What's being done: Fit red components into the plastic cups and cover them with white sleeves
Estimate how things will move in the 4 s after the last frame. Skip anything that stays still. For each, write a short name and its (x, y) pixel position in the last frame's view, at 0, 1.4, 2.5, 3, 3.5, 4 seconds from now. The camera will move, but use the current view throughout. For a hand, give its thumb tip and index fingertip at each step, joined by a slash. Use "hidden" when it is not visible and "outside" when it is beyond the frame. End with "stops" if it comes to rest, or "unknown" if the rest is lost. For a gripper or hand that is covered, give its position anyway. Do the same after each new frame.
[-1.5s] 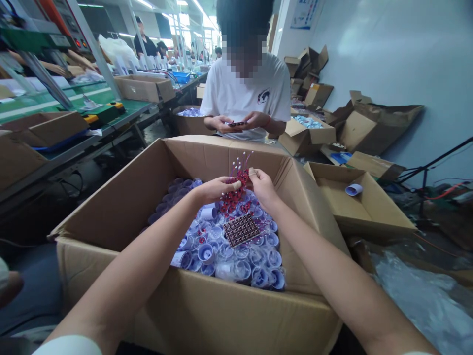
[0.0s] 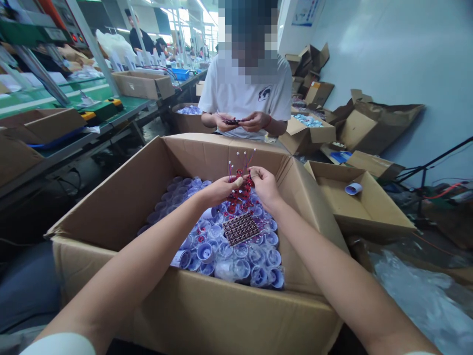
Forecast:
left hand: (250, 181)/(249, 187) (246, 185)/(242, 186) (247, 194)/(242, 195) (250, 192)/(251, 190) (247, 187)/(245, 190) (248, 187)/(244, 189)
right hand: (248, 167)/(245, 170) (241, 176)/(239, 174) (244, 172)/(245, 173) (248, 173)/(244, 171) (250, 175)/(241, 171) (240, 175)/(238, 175)

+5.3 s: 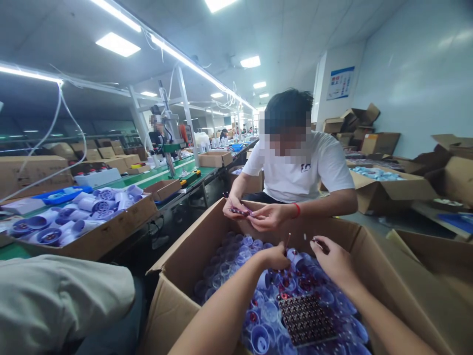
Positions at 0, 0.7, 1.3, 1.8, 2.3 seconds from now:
red wired component cluster: (287, 268) (291, 257) (290, 257) hidden hidden
red circuit board panel: (305, 319) (305, 319) (305, 319) (305, 319) (296, 293)
left hand: (289, 271)/(290, 249) (292, 256)/(297, 254) (290, 267)/(298, 262) (292, 288)/(286, 283) (286, 281)/(285, 277)
right hand: (312, 243)/(310, 239) (299, 250)/(294, 251) (296, 253)/(292, 250) (284, 294)/(281, 285) (296, 308)/(294, 302)

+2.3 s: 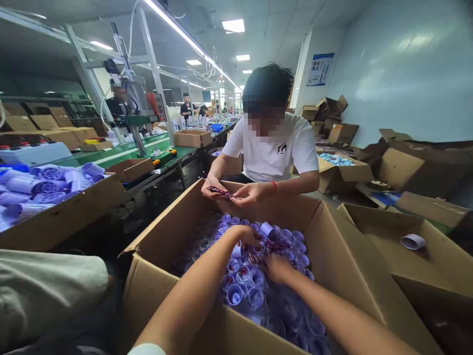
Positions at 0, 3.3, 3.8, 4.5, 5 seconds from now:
red circuit board panel: (265, 256) hidden hidden (275, 229) (272, 245)

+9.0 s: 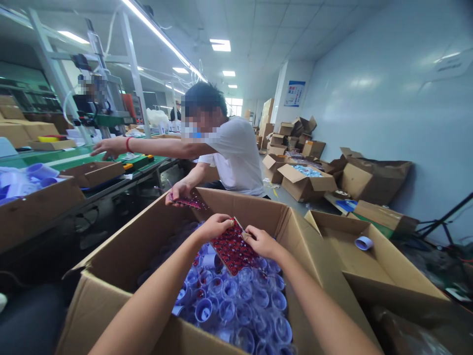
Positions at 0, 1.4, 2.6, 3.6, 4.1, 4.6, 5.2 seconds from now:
red circuit board panel: (234, 248) (238, 227) (232, 226) (226, 225) (225, 270) (209, 272) (209, 272)
narrow red circuit board strip: hidden hidden hidden (255, 216) (278, 207) (242, 224) (240, 226)
left hand: (234, 224)/(234, 229) (236, 211)/(241, 211) (234, 211)/(235, 209) (232, 209)/(234, 208) (231, 271)/(236, 261) (247, 226)/(244, 228) (244, 221)/(239, 233)
right hand: (241, 235)/(247, 241) (249, 219)/(243, 218) (247, 226)/(249, 236) (256, 221)/(260, 229) (278, 211)/(276, 218) (243, 227)/(247, 236) (242, 227)/(245, 236)

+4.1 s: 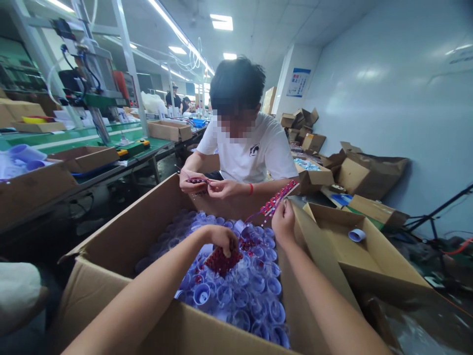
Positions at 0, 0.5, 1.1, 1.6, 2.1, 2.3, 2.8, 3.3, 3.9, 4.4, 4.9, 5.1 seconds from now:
red circuit board panel: (223, 259) (208, 263) stops
narrow red circuit board strip: (279, 198) (242, 214) (240, 217) (239, 212) (237, 211) (238, 209) (240, 211) (243, 209) (257, 229) (250, 233) (244, 236) (247, 230)
thin beige board edge strip: hidden hidden hidden hidden (241, 207) (242, 205) (243, 211) (261, 203) outside hidden hidden hidden
left hand: (230, 260)/(235, 251) (247, 217)/(244, 219) (244, 212)/(239, 224) (244, 210)/(239, 217) (240, 214)/(238, 219) (239, 213)/(237, 218) (245, 214)/(243, 215) (251, 216)/(245, 214) (260, 239)/(254, 240) unknown
right hand: (279, 202)/(277, 209) (242, 217)/(247, 227) (241, 218)/(244, 227) (241, 220)/(245, 229) (240, 222)/(241, 228) (240, 220)/(243, 228) (240, 219)/(244, 228) (249, 211)/(249, 216) outside outside (246, 210)/(246, 208) (254, 210)/(251, 209)

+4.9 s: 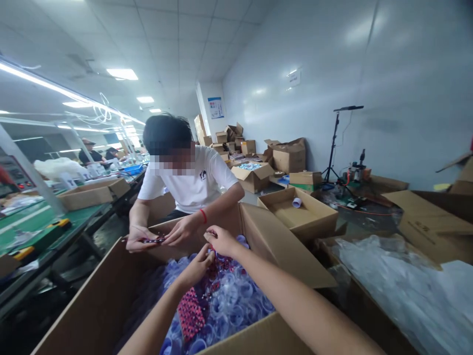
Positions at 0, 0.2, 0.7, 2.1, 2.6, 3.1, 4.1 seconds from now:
narrow red circuit board strip: (212, 260) (213, 253) (219, 253) (215, 263) (216, 257) (210, 250) (206, 257)
left hand: (219, 250)/(218, 249) (221, 248)/(219, 250) (225, 251)/(223, 257) (221, 249)/(222, 255) (220, 243)/(221, 254) (215, 241)/(212, 254) (213, 241)/(213, 246)
right hand: (205, 236)/(205, 234) (212, 232)/(211, 232) (216, 232)/(212, 232) (217, 245)/(205, 241) (212, 237)/(209, 236) (214, 231)/(212, 233) (215, 239)/(213, 240)

